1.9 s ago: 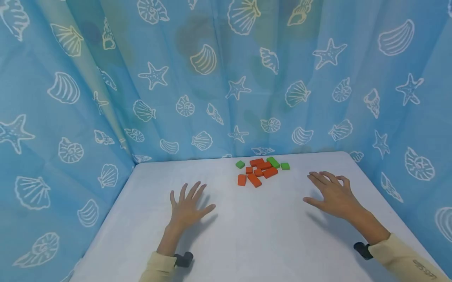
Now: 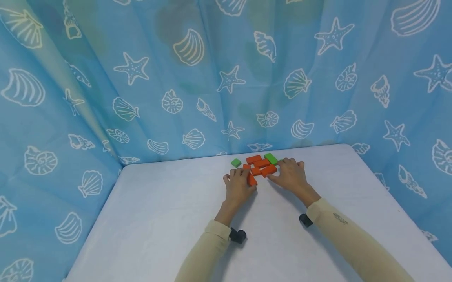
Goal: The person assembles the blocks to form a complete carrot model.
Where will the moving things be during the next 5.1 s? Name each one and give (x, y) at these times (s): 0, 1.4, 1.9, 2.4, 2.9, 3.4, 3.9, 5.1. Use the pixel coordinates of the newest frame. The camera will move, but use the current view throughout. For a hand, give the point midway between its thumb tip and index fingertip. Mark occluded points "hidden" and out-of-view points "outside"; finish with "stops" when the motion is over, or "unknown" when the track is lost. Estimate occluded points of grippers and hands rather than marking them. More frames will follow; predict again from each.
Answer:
long orange tapered block: (252, 180) (240, 207) (242, 210) stops
orange rectangular block: (268, 170) (268, 169) (268, 169) (268, 171) (269, 179) (258, 200) (253, 208) (251, 209)
left hand: (255, 176) (245, 205) stops
right hand: (274, 170) (272, 170) (271, 171) (272, 173) (271, 178) (260, 199) (254, 207) (254, 200)

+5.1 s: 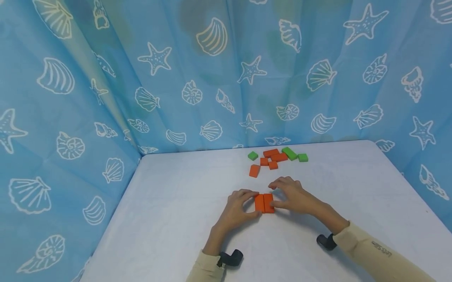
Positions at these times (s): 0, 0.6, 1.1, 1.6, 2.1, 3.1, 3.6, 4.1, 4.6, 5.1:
long orange tapered block: (280, 157) (280, 157) (280, 157) (278, 157) (278, 156) (279, 172) (278, 188) (279, 198) (279, 202) (279, 202)
right hand: (271, 194) (283, 165) (283, 159) (280, 160) (281, 157) (280, 171) (280, 187) (279, 197) stops

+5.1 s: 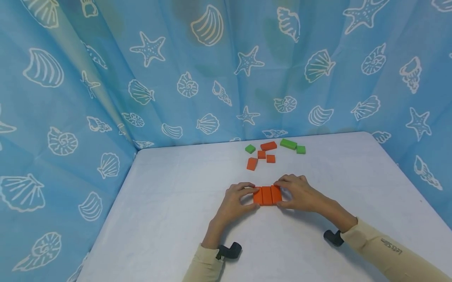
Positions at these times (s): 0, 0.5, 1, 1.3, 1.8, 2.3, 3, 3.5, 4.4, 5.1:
small orange square block: (270, 159) (270, 159) (270, 159) (270, 159) (270, 159) (270, 159) (273, 165) (274, 178) (267, 203) (266, 209)
right hand: (277, 193) (277, 194) (279, 178) (279, 166) (276, 157) (274, 160) (277, 165) (278, 179) (271, 203) (271, 208)

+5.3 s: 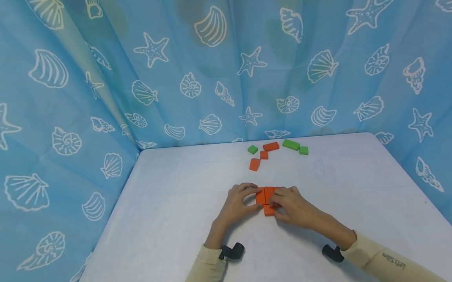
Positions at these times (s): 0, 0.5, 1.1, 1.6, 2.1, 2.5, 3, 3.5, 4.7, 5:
small orange square block: (264, 155) (264, 155) (264, 155) (264, 155) (264, 155) (264, 156) (267, 155) (273, 169) (280, 209) (279, 210)
right hand: (274, 207) (273, 201) (276, 165) (273, 153) (271, 153) (267, 156) (269, 156) (276, 169) (281, 207) (281, 208)

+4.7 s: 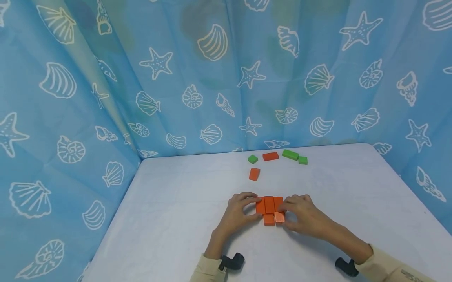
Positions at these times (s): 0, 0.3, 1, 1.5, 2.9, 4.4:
orange rectangular block: (270, 156) (270, 156) (270, 156) (270, 156) (270, 156) (276, 197)
right hand: (281, 215) (282, 217) (280, 196) (279, 168) (276, 157) (283, 198)

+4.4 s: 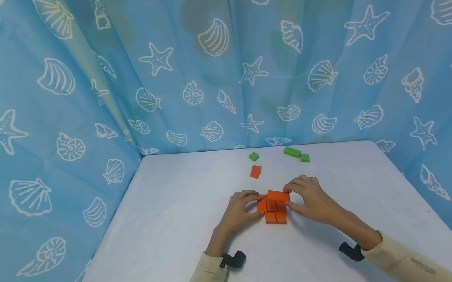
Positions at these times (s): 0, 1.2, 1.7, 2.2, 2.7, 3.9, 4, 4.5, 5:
orange rectangular block: (278, 196) (279, 226) stops
right hand: (285, 196) (285, 223) (286, 226) (285, 222) (283, 210) (283, 220) (283, 218) (272, 174) (259, 165)

